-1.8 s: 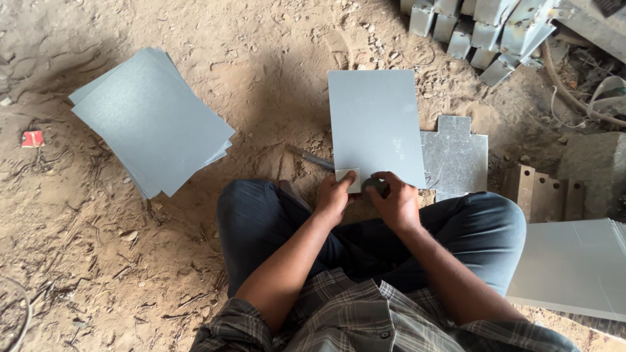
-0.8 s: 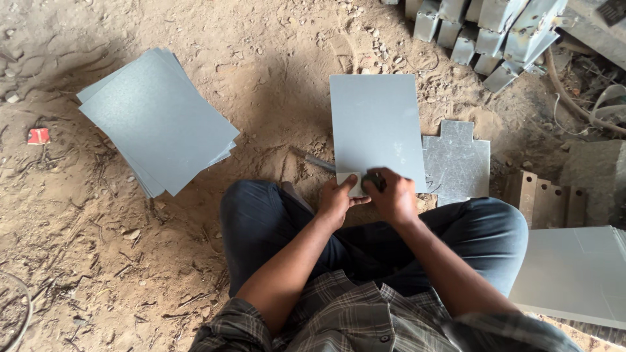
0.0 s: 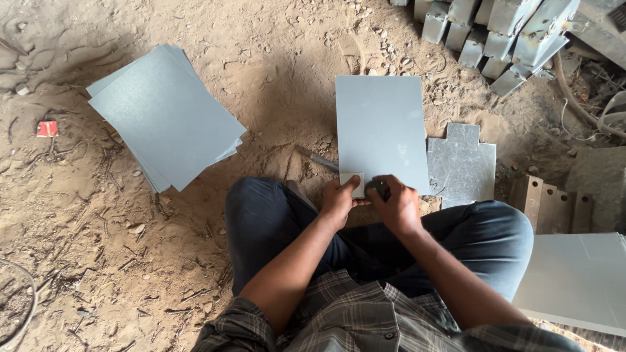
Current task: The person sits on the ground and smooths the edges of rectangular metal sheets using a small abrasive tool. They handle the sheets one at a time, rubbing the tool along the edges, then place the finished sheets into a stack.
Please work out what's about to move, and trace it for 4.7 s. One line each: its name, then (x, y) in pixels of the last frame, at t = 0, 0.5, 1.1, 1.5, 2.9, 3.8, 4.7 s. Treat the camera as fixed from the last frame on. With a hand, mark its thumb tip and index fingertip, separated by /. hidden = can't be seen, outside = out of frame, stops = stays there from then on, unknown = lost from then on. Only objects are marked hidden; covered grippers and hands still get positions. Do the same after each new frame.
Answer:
round green abrasive disc: (377, 190) (375, 213) (372, 170) (379, 196) (347, 164) (355, 166) (370, 169)
right hand: (370, 187)/(376, 176) (369, 209)/(373, 195) (368, 174)/(373, 159) (373, 203)/(379, 183) (346, 166)/(342, 159) (348, 169)/(343, 163) (364, 170)/(363, 164)

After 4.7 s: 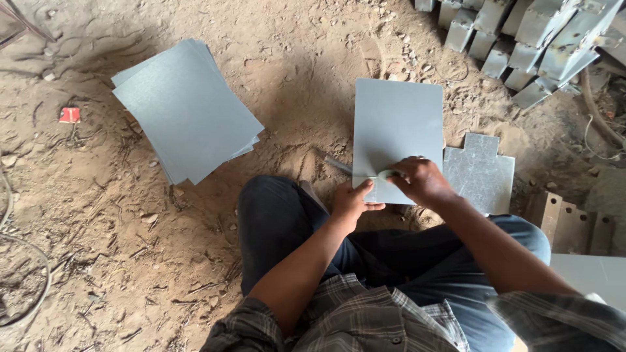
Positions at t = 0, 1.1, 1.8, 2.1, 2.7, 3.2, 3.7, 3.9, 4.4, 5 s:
small square metal template: (364, 189) (366, 190) (392, 221) (340, 152) (339, 181) (335, 172) (345, 166) (341, 168) (353, 176) (359, 174)
round green abrasive disc: (389, 175) (395, 229) hidden hidden hidden hidden hidden (414, 206) stops
left hand: (368, 181)/(375, 182) (379, 187)/(377, 184) (400, 221)/(398, 216) (348, 147)/(334, 136) (342, 174)/(337, 166) (337, 164)/(331, 165) (344, 166)/(331, 149) (339, 167)/(338, 167) (347, 177)/(341, 175) (349, 171)/(346, 169)
right hand: (384, 175)/(382, 170) (392, 228)/(395, 210) (447, 191)/(448, 184) (436, 207)/(439, 192) (445, 194)/(455, 174) (445, 197)/(466, 178) (430, 209)/(447, 192) (421, 209)/(427, 188) (428, 202)/(428, 183) (429, 205)/(431, 183)

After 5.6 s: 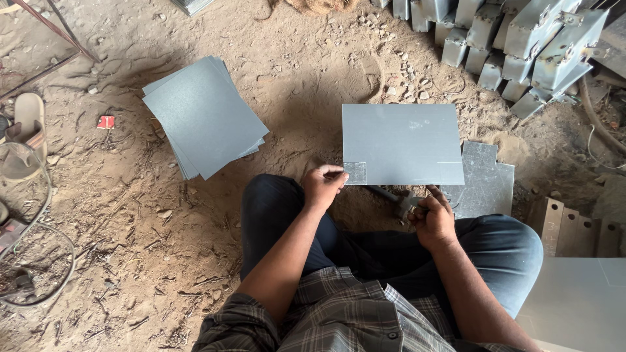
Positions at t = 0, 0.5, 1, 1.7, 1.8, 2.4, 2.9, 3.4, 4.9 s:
round green abrasive disc: (411, 205) (411, 205) (410, 205) (411, 204) (411, 205) (412, 204) (413, 205) (409, 207) (369, 155)
left hand: (346, 174)/(343, 170) (359, 191)/(346, 180) (358, 187)/(344, 176) (358, 187)/(345, 177) (358, 187)/(345, 177) (354, 187)/(345, 178) (352, 186)/(346, 180) (345, 168)/(349, 171) (355, 165)/(364, 165)
right hand: (424, 202)/(428, 184) (422, 202)/(427, 185) (422, 202)/(427, 185) (423, 203)/(426, 185) (423, 203)/(426, 184) (424, 202)/(427, 184) (425, 201)/(427, 184) (415, 206)/(410, 194) (368, 159)/(372, 146)

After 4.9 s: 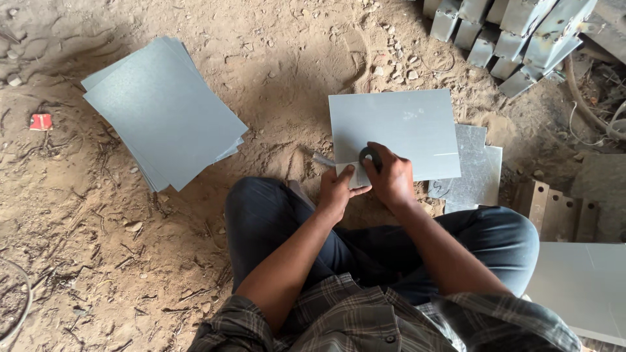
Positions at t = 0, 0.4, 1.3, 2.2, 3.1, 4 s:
round green abrasive disc: (370, 158) (372, 166) (371, 173) (374, 205) (346, 155) (349, 156)
right hand: (368, 163)/(372, 148) (369, 169)/(374, 152) (369, 172)/(373, 157) (369, 205)/(369, 186) (344, 157)/(344, 153) (347, 159)/(347, 154)

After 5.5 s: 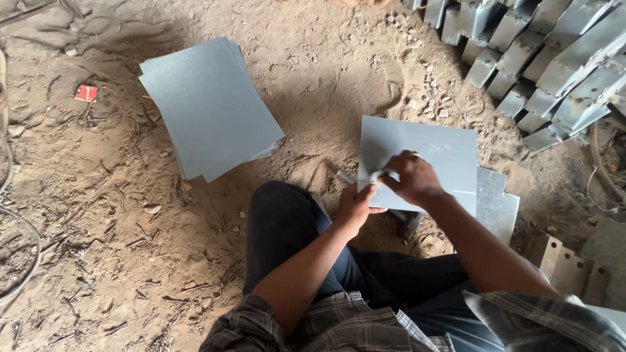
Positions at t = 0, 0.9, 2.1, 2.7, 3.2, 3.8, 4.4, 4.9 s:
rectangular grey metal sheet: (418, 166) (428, 174) (420, 178) (409, 167) (414, 166) stops
small square metal template: (368, 193) (381, 206) (357, 182) (344, 190) (363, 199) (372, 206) (375, 203) (379, 205)
round green abrasive disc: (381, 176) (418, 233) (449, 219) (443, 221) stops
left hand: (372, 187)/(379, 188) (391, 212)/(392, 211) (365, 189)/(351, 178) (356, 197)/(349, 195) (366, 202)/(363, 203) (370, 205)/(363, 205) (374, 221)/(367, 201) (375, 220)/(372, 199)
right hand: (377, 181)/(379, 175) (418, 236)/(412, 230) (450, 220)/(446, 215) (444, 222)/(439, 217) (442, 222)/(437, 217) (440, 220)/(436, 212) (437, 222)/(442, 208) (436, 222)/(440, 208)

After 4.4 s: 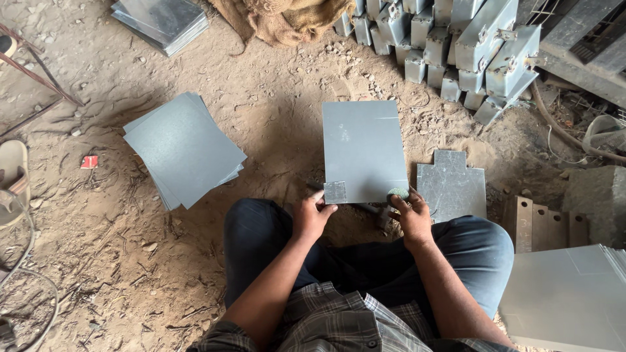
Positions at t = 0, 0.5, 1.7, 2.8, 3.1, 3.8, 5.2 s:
left hand: (337, 207)/(329, 192) (337, 206)/(331, 188) (340, 204)/(330, 197) (339, 205)/(327, 193) (339, 205)/(327, 192) (332, 203)/(327, 203) (341, 182)/(347, 185)
right hand: (394, 197)/(401, 185) (394, 197)/(400, 185) (394, 197)/(396, 189) (394, 197)/(395, 188) (394, 197)/(396, 188) (395, 196)/(397, 186) (401, 196)/(409, 198)

